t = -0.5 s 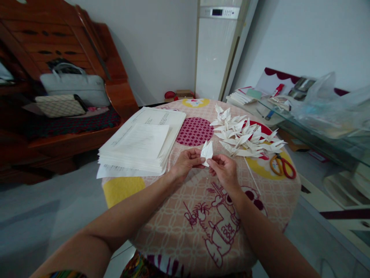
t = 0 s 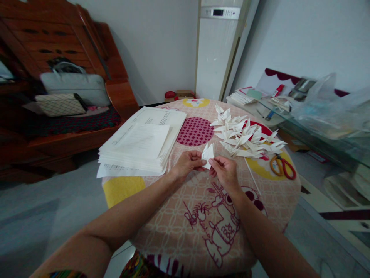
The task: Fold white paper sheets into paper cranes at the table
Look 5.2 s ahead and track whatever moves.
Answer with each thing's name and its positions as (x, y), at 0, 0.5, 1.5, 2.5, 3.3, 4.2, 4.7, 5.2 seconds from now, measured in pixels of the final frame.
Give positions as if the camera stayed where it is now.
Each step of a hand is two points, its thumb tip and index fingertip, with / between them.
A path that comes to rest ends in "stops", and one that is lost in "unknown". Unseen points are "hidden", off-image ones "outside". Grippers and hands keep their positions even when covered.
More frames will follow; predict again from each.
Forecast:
partly folded white paper crane: (208, 155) (207, 158) (216, 166) (213, 156) (208, 157) stops
left hand: (209, 163)/(205, 160) (210, 158)/(203, 164) (209, 168)/(208, 167) (210, 164)/(208, 165) (210, 164)/(206, 164) (212, 166)/(207, 168) (210, 163)/(205, 167) (207, 164)/(204, 169)

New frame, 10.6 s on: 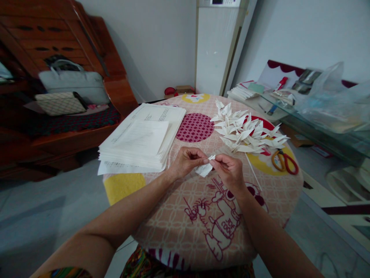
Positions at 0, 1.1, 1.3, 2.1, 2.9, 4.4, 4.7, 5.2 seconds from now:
partly folded white paper crane: (206, 166) (206, 174) (203, 174) (209, 158) (211, 152) (207, 152) (207, 154) (210, 157)
left hand: (212, 162)/(207, 163) (213, 163)/(208, 163) (211, 162)/(207, 163) (211, 159)/(208, 152) (210, 158)/(209, 148) (207, 153)/(204, 155) (206, 153)/(205, 154) (207, 155)/(208, 156)
right hand: (211, 163)/(211, 166) (210, 165)/(211, 170) (209, 164)/(209, 169) (210, 157)/(211, 162) (208, 159)/(212, 167) (206, 160)/(208, 165) (213, 154)/(208, 164) (210, 158)/(210, 167)

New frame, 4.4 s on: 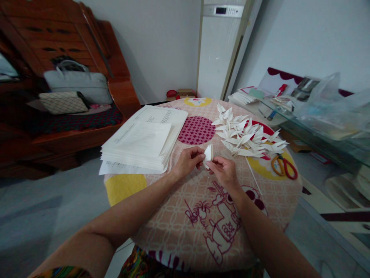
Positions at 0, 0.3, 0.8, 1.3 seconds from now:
right hand: (207, 163)/(209, 168) (214, 157)/(209, 167) (211, 161)/(211, 170) (215, 160)/(216, 170)

